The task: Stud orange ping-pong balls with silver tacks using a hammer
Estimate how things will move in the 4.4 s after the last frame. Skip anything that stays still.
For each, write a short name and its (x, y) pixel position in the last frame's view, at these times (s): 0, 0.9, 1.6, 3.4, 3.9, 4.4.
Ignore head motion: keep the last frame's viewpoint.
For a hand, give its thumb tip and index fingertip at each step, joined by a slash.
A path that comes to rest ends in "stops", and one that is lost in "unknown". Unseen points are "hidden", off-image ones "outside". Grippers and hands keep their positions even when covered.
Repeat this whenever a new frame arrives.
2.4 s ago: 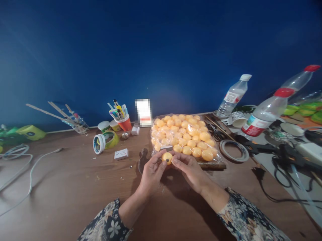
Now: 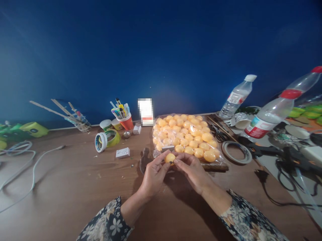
orange ping-pong ball with tacks: (170, 159) (168, 160) (142, 143) (148, 154) stops
wooden-handled claw hammer: (206, 167) (206, 167) (206, 167) hidden (185, 176) (180, 177)
left hand: (172, 162)/(170, 151) (170, 161)/(169, 151) (143, 148)/(139, 140) (150, 157)/(150, 146) stops
right hand: (175, 161)/(176, 163) (174, 161)/(176, 163) (173, 171)/(168, 162) unknown

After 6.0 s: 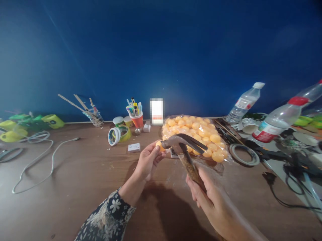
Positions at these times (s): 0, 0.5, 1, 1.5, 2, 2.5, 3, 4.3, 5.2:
orange ping-pong ball with tacks: (159, 146) (148, 138) (153, 139) (157, 142) (162, 146) (162, 147) (162, 147) (162, 147) (166, 147)
wooden-handled claw hammer: (190, 168) (185, 190) (192, 186) stops
left hand: (160, 146)/(162, 142) (144, 136)/(147, 137) (150, 139)/(151, 140) (155, 143)/(156, 141) (161, 146)/(162, 142) (161, 147)/(163, 143) (161, 147)/(162, 143) (161, 147)/(160, 141) (168, 149)/(165, 141)
right hand: (192, 180)/(187, 171) (198, 200)/(187, 184) (187, 186)/(177, 177) (185, 152)/(182, 154) (174, 151)/(174, 153) (174, 152)/(174, 153) (175, 150)/(174, 153) (175, 151)/(173, 154) (174, 146)/(175, 147)

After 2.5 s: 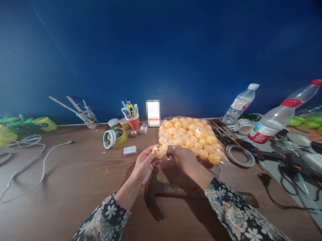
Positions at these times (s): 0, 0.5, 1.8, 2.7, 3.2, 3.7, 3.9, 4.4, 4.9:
left hand: (156, 151)/(158, 147) (156, 151)/(158, 147) (156, 151)/(156, 144) (164, 154)/(161, 145) (166, 156)/(163, 147) stops

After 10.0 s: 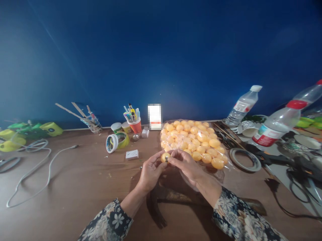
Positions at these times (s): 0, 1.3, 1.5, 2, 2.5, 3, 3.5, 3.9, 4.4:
left hand: (167, 162)/(166, 152) (166, 161)/(165, 152) (165, 160)/(165, 152) (165, 160)/(165, 153) (162, 159)/(162, 154) (162, 160)/(157, 150) (163, 162)/(158, 152) (166, 164)/(162, 153) (166, 163)/(162, 151)
right hand: (168, 159)/(173, 160) (170, 157)/(172, 159) (169, 157)/(171, 159) (168, 157)/(172, 159) (165, 165)/(168, 158) (171, 154)/(169, 152) (177, 157)/(175, 160) (176, 160)/(175, 163) (176, 158)/(175, 160)

